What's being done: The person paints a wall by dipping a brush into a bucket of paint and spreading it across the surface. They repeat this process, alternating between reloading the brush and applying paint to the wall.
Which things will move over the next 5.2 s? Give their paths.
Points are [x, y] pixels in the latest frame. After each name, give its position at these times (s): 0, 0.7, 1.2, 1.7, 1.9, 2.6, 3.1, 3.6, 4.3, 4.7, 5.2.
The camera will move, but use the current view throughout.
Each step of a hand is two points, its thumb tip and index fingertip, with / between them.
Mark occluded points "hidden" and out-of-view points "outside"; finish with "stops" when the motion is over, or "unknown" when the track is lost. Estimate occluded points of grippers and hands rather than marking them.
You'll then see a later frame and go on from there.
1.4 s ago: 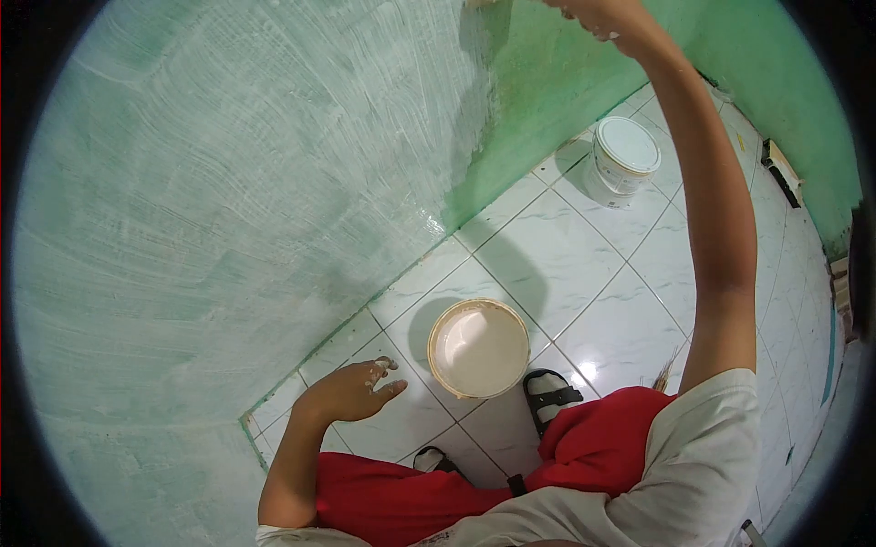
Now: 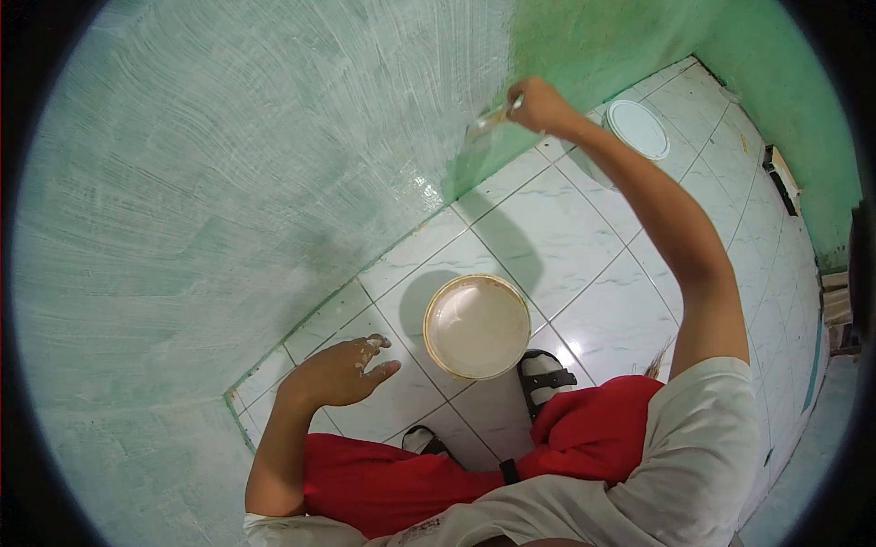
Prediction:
wide paintbrush: [490, 120] [480, 303] [469, 333] [464, 335] [463, 335] [465, 330] [491, 312] [493, 315] [478, 311] [478, 303] [483, 285]
left hand: [395, 366]/[381, 348] [394, 365]/[377, 347] [375, 379]/[361, 356] [365, 387]/[351, 364] [364, 388]/[352, 365] [370, 386]/[358, 360] [384, 374]/[369, 352] [394, 368]/[381, 347] stops
right hand: [508, 115]/[511, 105] [516, 290]/[495, 285] [485, 327]/[480, 324] [479, 329]/[476, 324] [480, 329]/[477, 324] [486, 317]/[480, 317] [520, 300]/[506, 296] [523, 305]/[510, 300] [517, 305]/[499, 295] [528, 297]/[506, 281] [532, 274]/[523, 261]

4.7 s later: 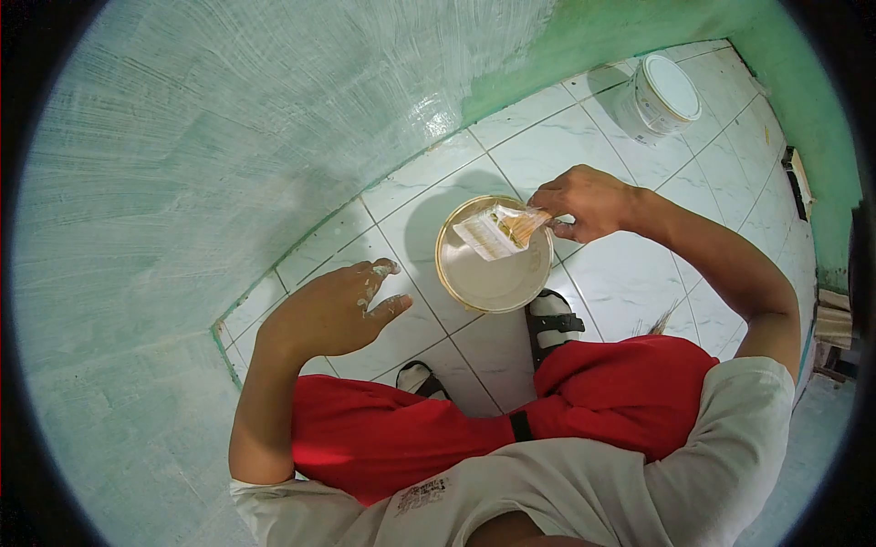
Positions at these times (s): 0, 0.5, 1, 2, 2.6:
wide paintbrush: [502, 230] [511, 210] [516, 227] [504, 131] [490, 130]
left hand: [405, 299]/[388, 272] [405, 299]/[386, 273] [406, 299]/[386, 271] [404, 294]/[386, 272] [396, 279]/[384, 260]
right hand: [559, 230]/[536, 209] [566, 206]/[558, 190] [564, 221]/[561, 199] [516, 158]/[527, 150] [499, 151]/[509, 147]

